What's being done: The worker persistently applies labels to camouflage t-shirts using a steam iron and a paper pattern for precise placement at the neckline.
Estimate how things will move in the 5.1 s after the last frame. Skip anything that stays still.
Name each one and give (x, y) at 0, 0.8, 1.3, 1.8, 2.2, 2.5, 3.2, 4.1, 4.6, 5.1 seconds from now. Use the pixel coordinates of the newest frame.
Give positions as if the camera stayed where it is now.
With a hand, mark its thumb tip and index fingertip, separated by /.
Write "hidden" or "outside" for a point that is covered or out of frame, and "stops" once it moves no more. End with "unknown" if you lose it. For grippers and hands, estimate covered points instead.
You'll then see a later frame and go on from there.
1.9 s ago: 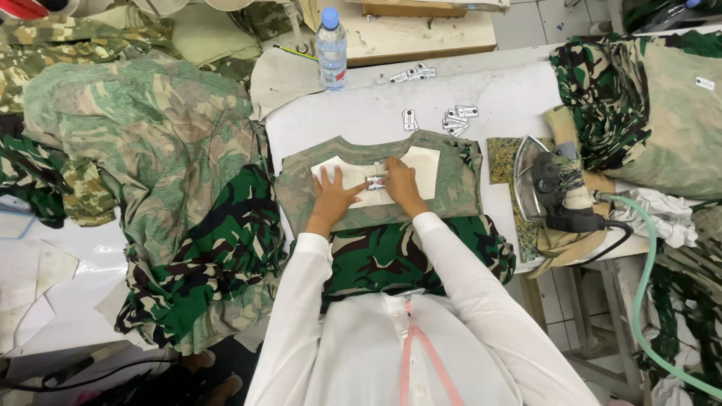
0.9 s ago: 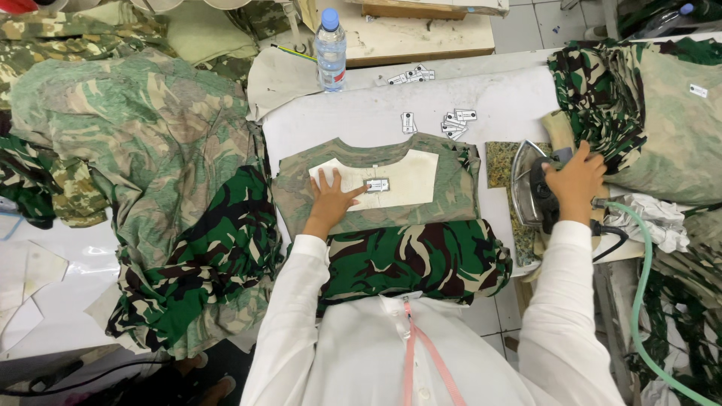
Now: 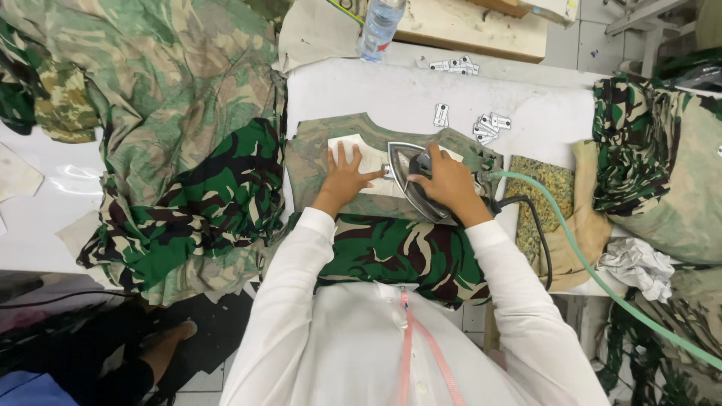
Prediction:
steam iron with green hose: (422, 180) (401, 149) (486, 189) (555, 199) stops
cream paper neckline pattern: (381, 173) (370, 170) (344, 170) (208, 178) stops
small white size label: (387, 171) hidden hidden (401, 172) (401, 172) (401, 172) (401, 172) hidden hidden hidden
camouflage t-shirt panel: hidden hidden hidden (421, 259) (423, 269) (420, 272) (441, 261) (419, 140) (415, 149) (423, 141)
left hand: (372, 186)/(384, 172) (352, 169)/(328, 145) (300, 184)/(271, 162) (306, 256)/(308, 244) (337, 267)/(342, 266) (338, 277)/(345, 267) (309, 239)/(324, 226) (391, 176)/(401, 156) (357, 149)/(353, 147) (357, 127)/(360, 111)
right hand: (413, 178)/(428, 151) (396, 122)/(409, 115) (487, 164)/(505, 161) (460, 267)/(464, 256) (458, 278)/(461, 279) (455, 277)/(464, 271) (491, 271)/(490, 263) (421, 165)/(419, 143) stops

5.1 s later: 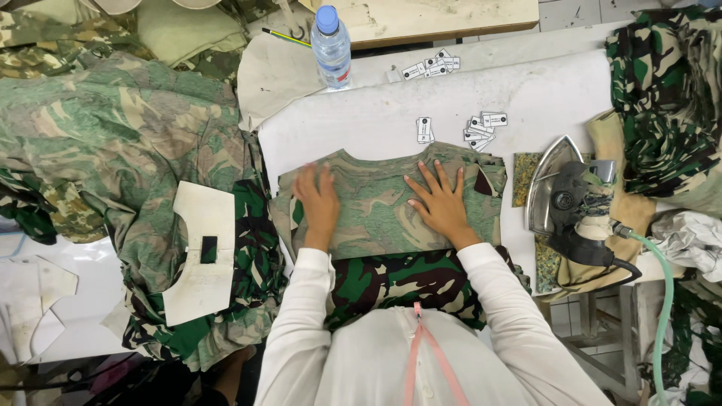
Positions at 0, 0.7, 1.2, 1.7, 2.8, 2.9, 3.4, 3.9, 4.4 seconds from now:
cream paper neckline pattern: (206, 249) (203, 246) (344, 195) (386, 196) (387, 206) stops
camouflage t-shirt panel: (384, 212) (389, 232) stops
left hand: (330, 176)/(327, 163) (192, 299)/(174, 321) (290, 200)/(283, 187) (368, 207)/(354, 180) (368, 220)/(353, 190) stops
right hand: (409, 201)/(404, 178) (399, 238)/(382, 235) (469, 183)/(482, 163) (428, 191)/(425, 168) (422, 192)/(423, 171) (422, 191)/(423, 170) (419, 195)/(421, 173) stops

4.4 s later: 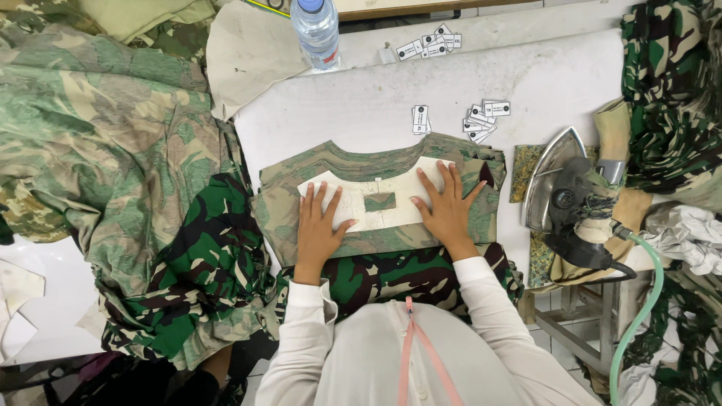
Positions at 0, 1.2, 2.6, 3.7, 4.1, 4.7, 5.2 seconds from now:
steam iron with green hose: (567, 201) (567, 201) (567, 201) (433, 202) (404, 217) (384, 199) (579, 196)
cream paper neckline pattern: (379, 201) (375, 186) (374, 182) (374, 185) (364, 185) (348, 180) (216, 233)
small white size label: hidden (399, 125) (375, 204) (378, 209) (368, 208) (373, 207) (378, 206)
small stack of white labels: (421, 120) (386, 125) (393, 122) stops
left hand: (358, 221)/(341, 189) (355, 219)/(340, 186) (355, 223)/(366, 203) (354, 224)/(366, 204) (355, 222)/(366, 202) (321, 211)/(289, 197) (200, 293)/(153, 304)
right hand: (412, 197)/(417, 172) (395, 136)/(397, 111) (388, 198)/(393, 199) (433, 198)/(446, 177) (388, 218)/(409, 197) (364, 197)/(386, 181) (608, 183)/(658, 159)

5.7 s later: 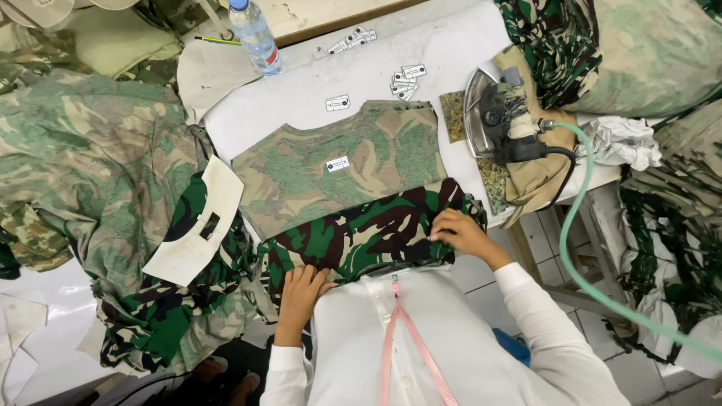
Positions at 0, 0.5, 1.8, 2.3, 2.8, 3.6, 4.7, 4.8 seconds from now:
cream paper neckline pattern: (206, 226) (206, 226) (206, 226) (185, 245) (197, 222) (333, 164) stops
camouflage t-shirt panel: (370, 239) (372, 242) (345, 169) (344, 182) (343, 178) (345, 194) stops
left hand: (336, 285)/(327, 272) (329, 276)/(333, 273) (353, 169)/(354, 154) (230, 225)/(208, 218) (224, 194)/(223, 181) (328, 180)/(308, 159) (318, 171)/(300, 149) (317, 169)/(299, 148)
right hand: (430, 238)/(432, 238) (448, 224)/(448, 226) (346, 153)/(337, 136) (410, 146)/(422, 134) (377, 122)/(377, 113) (364, 148)/(360, 125) (358, 138)/(360, 118) (357, 139)/(360, 119)

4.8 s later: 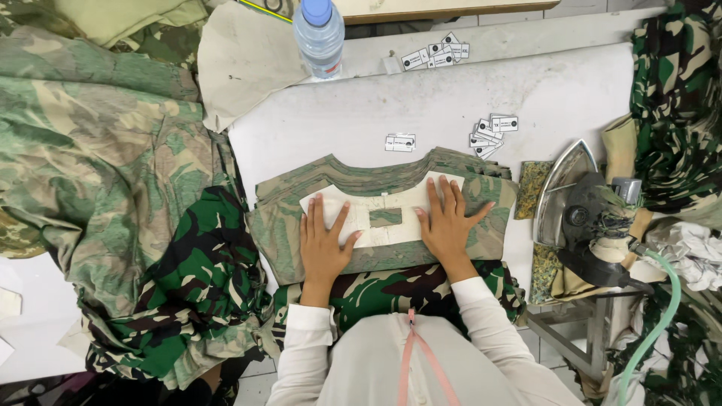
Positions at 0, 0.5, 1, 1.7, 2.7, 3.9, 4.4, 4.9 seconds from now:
left hand: (362, 233)/(347, 202) (361, 233)/(348, 203) (361, 233)/(348, 203) (363, 237)/(350, 206) (366, 240)/(363, 208) (359, 234)/(360, 206) (359, 239)/(371, 220) (348, 234)/(374, 218)
right hand: (419, 207)/(427, 181) (420, 205)/(426, 180) (420, 208)/(426, 182) (421, 206)/(429, 183) (426, 209)/(432, 187) (386, 216)/(389, 211) (389, 219)/(407, 210) (574, 209)/(645, 193)

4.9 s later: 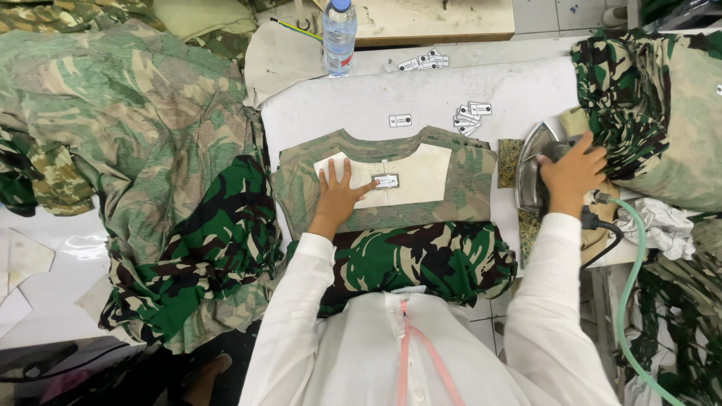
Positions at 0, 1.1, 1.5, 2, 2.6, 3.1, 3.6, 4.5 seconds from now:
steam iron with green hose: (553, 177) (392, 178) (395, 171) (552, 181) (553, 187) stops
cream paper neckline pattern: (385, 178) (362, 180) (357, 181) (241, 212) (245, 206) stops
camouflage t-shirt panel: hidden hidden hidden hidden (402, 270) (410, 274) (400, 257) (381, 179)
left hand: (354, 195)/(376, 178) (359, 187)/(351, 164) (334, 196)/(306, 176) (223, 277)/(183, 270) (368, 294)/(362, 281) (372, 282)/(379, 276) (330, 270)/(338, 256) (319, 167)/(311, 145)
right hand: (540, 158)/(590, 136) (382, 159)/(397, 150) (389, 151)/(401, 137) (561, 157)/(584, 153) (462, 267)/(458, 267) (465, 287)/(465, 288) (472, 256)/(473, 240) (414, 167)/(412, 146)

